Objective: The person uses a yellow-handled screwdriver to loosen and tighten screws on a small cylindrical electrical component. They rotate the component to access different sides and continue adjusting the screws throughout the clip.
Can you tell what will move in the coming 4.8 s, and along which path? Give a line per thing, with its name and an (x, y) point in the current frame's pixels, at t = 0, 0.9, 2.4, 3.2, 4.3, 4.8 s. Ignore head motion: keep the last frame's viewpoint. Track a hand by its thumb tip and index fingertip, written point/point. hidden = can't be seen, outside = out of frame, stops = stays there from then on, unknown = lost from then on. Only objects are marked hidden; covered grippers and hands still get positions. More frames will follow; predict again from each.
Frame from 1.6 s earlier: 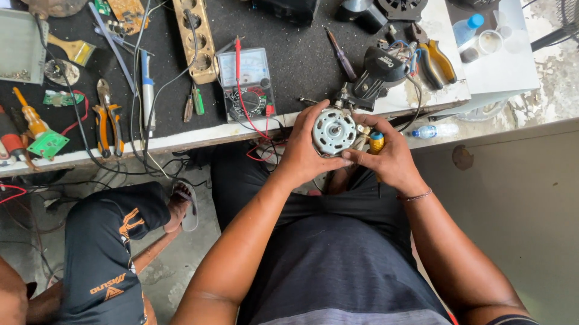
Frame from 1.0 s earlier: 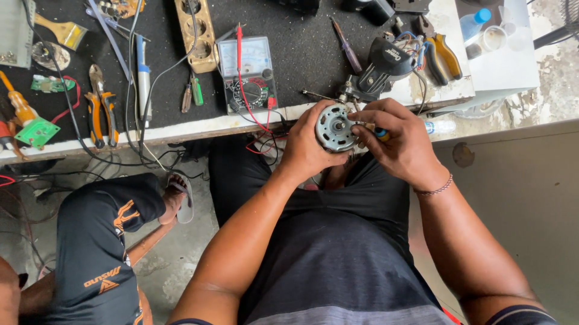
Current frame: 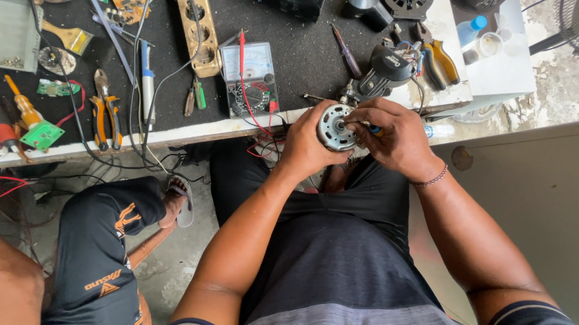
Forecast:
silver cylindrical fan motor: (338, 127) (340, 125) (349, 102) (333, 97) stops
yellow-handled screwdriver: (375, 130) (377, 128) (384, 132) (389, 137) (405, 124) (429, 118)
left hand: (351, 155)/(337, 100) (353, 150)/(338, 98) (341, 130)/(356, 78) (320, 121)/(344, 77) (317, 142)/(326, 119) (336, 124)/(332, 92)
right hand: (348, 124)/(346, 119) (351, 120)/(351, 116) (361, 118)/(362, 106) (367, 124)/(368, 113) (384, 121)/(386, 114) (445, 104)/(469, 103)

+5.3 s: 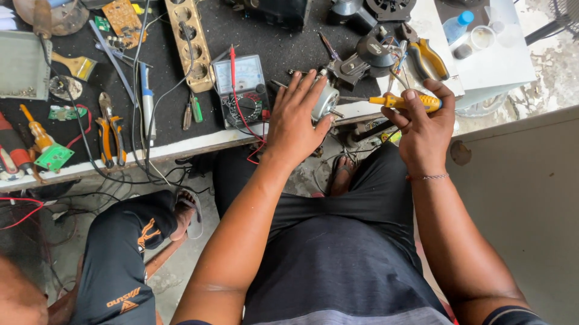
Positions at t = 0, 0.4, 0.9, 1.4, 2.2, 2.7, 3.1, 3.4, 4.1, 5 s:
yellow-handled screwdriver: (396, 102) (390, 102) (386, 103) (383, 105) (401, 112) (387, 99) (386, 102) (389, 103) (383, 100) (383, 100)
left hand: (330, 118)/(324, 77) (332, 113)/(324, 77) (332, 110)/(325, 77) (332, 107)/(326, 79) (343, 148)/(321, 155) (327, 120)/(318, 89) (327, 113)/(323, 84) (328, 114)/(327, 83) (326, 116)/(326, 85) (325, 119)/(322, 84)
right hand: (412, 94)/(428, 82) (406, 94)/(420, 84) (401, 93)/(412, 84) (400, 94)/(408, 86) (418, 102)/(430, 91) (402, 90)/(416, 78) (399, 91)/(414, 81) (404, 90)/(416, 79) (396, 87)/(409, 76) (398, 86)/(412, 74)

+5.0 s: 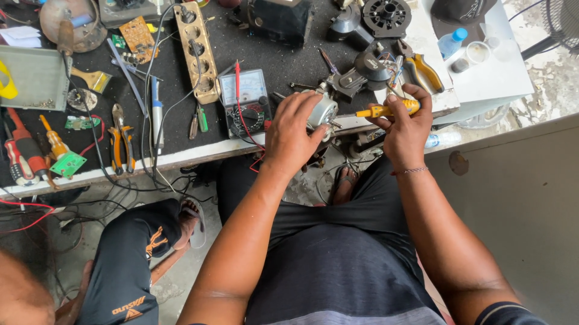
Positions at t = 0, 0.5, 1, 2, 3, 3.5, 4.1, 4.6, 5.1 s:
yellow-handled screwdriver: (380, 111) (380, 111) (385, 113) (403, 128) (405, 147) (418, 156) (421, 137) (413, 89) (378, 52)
left hand: (324, 128)/(321, 96) (325, 129)/(320, 98) (324, 132)/(319, 98) (352, 132)/(354, 126) (302, 123)/(293, 84) (337, 132)/(315, 72) (335, 130)/(312, 89) (333, 139)/(323, 77) (332, 136)/(319, 76)
right hand: (393, 98)/(407, 87) (393, 98)/(406, 88) (401, 101)/(415, 93) (420, 116)/(434, 106) (428, 144)/(429, 125) (444, 148)/(436, 141) (431, 153)/(429, 137) (432, 88)/(444, 78) (376, 32)/(401, 18)

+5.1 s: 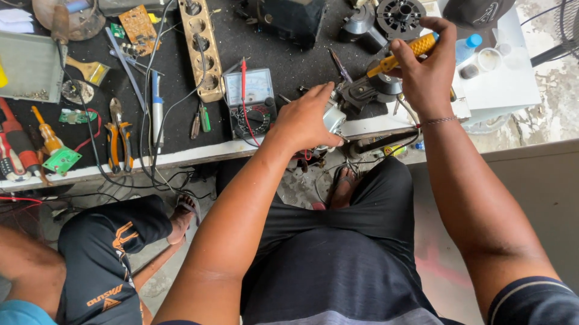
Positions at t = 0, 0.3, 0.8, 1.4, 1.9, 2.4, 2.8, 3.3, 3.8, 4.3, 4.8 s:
silver cylindrical fan motor: (330, 117) (331, 118) (333, 120) (335, 120) (336, 121) (335, 120) (331, 117) (320, 109) (315, 109) stops
yellow-handled screwdriver: (394, 60) (386, 46) (381, 42) (358, 33) (342, 23) (391, 63) (398, 80) (396, 81) (405, 51) (378, 35) (375, 37)
left hand: (341, 144)/(330, 81) (342, 146)/(331, 81) (343, 149)/(332, 84) (342, 148)/(332, 84) (344, 149)/(332, 84) (341, 149)/(339, 82) (334, 143)/(342, 79) (334, 146)/(334, 75) (357, 110)/(328, 83) stops
right hand: (395, 40)/(422, 26) (382, 27)/(410, 9) (368, 31)/(393, 6) (336, 34)/outside (329, 26)/outside (370, 85)/(384, 57) (387, 107)/(381, 65) (376, 112)/(380, 67) (395, 55)/(393, 47) outside (383, 3)/(398, 1)

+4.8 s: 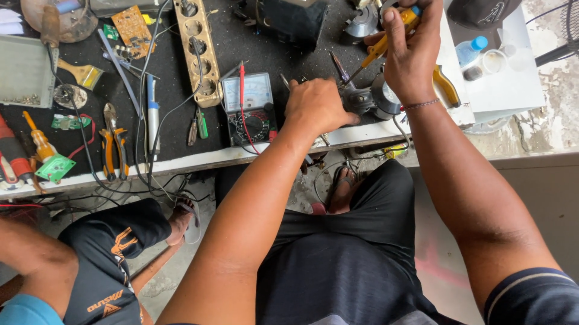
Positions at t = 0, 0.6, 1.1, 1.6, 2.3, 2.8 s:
yellow-handled screwdriver: (381, 45) (376, 45) (367, 43) (369, 38) (364, 37) (356, 37)
right hand: (390, 11)/(406, 9) (368, 22)/(390, 12) (376, 5)/(371, 21) outside/(374, 22) outside/(359, 7) outside/(344, 13)

